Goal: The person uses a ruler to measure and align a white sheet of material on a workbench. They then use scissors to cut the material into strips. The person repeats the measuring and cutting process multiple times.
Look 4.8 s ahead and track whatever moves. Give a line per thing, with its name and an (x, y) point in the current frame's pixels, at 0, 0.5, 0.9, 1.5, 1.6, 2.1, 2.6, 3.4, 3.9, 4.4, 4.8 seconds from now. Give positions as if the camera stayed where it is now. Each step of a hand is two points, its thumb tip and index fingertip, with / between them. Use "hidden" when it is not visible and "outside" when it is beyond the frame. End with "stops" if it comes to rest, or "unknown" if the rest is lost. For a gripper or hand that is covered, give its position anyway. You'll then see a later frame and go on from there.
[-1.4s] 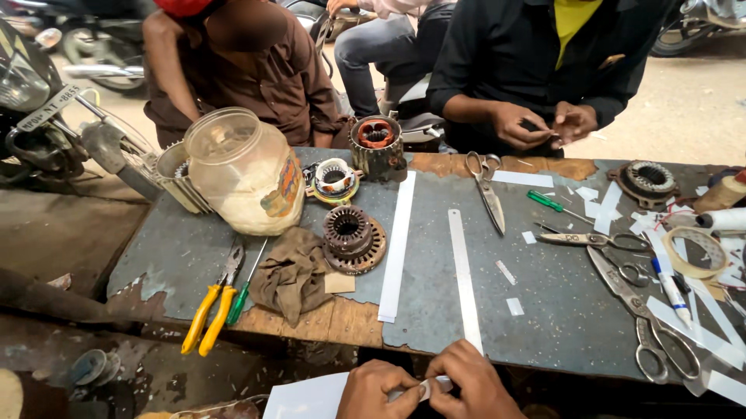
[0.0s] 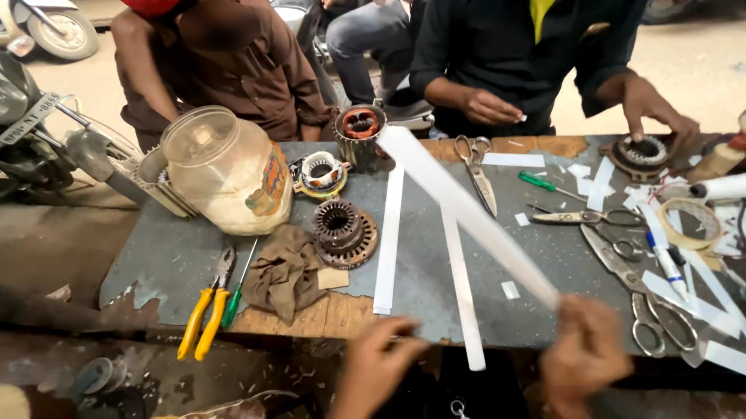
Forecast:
white insulation sheet: (466, 212) (403, 250) (429, 233) (417, 212) (420, 211) (417, 206) (405, 214) (432, 265) (429, 270) (432, 286) (462, 309)
large steel scissors: (632, 284) (632, 284) (648, 316) (511, 396) (505, 383) (494, 379) (489, 378) (471, 342) (473, 346) (476, 349) (494, 368)
left hand: (407, 344)/(400, 327) (476, 340)/(470, 320) (480, 328)/(475, 305) (472, 301)/(463, 277) (471, 304)/(463, 279) (457, 310)/(460, 298) (441, 297)/(445, 283) (440, 296)/(447, 286) (427, 289)/(433, 278) (422, 286)/(429, 274) (438, 305)/(446, 291)
right hand: (570, 308)/(570, 308) (545, 349)/(542, 339) (660, 369)/(663, 349) outside outside outside outside (479, 377)/(487, 373) unknown

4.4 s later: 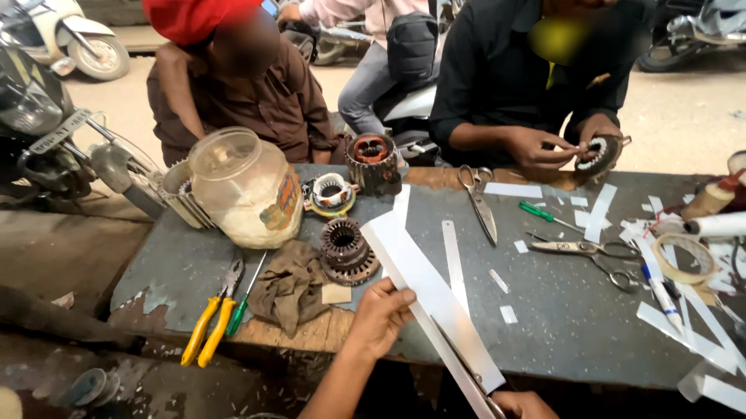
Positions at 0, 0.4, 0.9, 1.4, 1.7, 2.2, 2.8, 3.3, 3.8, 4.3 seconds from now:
white insulation sheet: (432, 303) (461, 327) (470, 328) (474, 332) (475, 329) (476, 311) (469, 299) (472, 315) stops
large steel scissors: (473, 375) (490, 391) (490, 379) (483, 367) (480, 353) (473, 320) (471, 308) (489, 302) (491, 291) (491, 291)
narrow white strip: hidden hidden hidden hidden hidden hidden (473, 327) (473, 340) (515, 388) (495, 405)
left hand: (422, 302)/(429, 291) (438, 321)/(445, 309) (438, 312)/(446, 301) (436, 307)/(444, 296) (420, 290)/(423, 282) (412, 268)/(416, 262) (406, 263)/(410, 257) (383, 305)/(389, 293) (431, 371)/(429, 357) (409, 371)/(411, 368)
right hand: (490, 414)/(485, 406) outside outside outside/(490, 414) (504, 417)/(499, 403) (491, 367)/(493, 360) (478, 346)/(474, 335) (506, 345)/(518, 318) (449, 375)/(449, 365) (451, 390)/(455, 376)

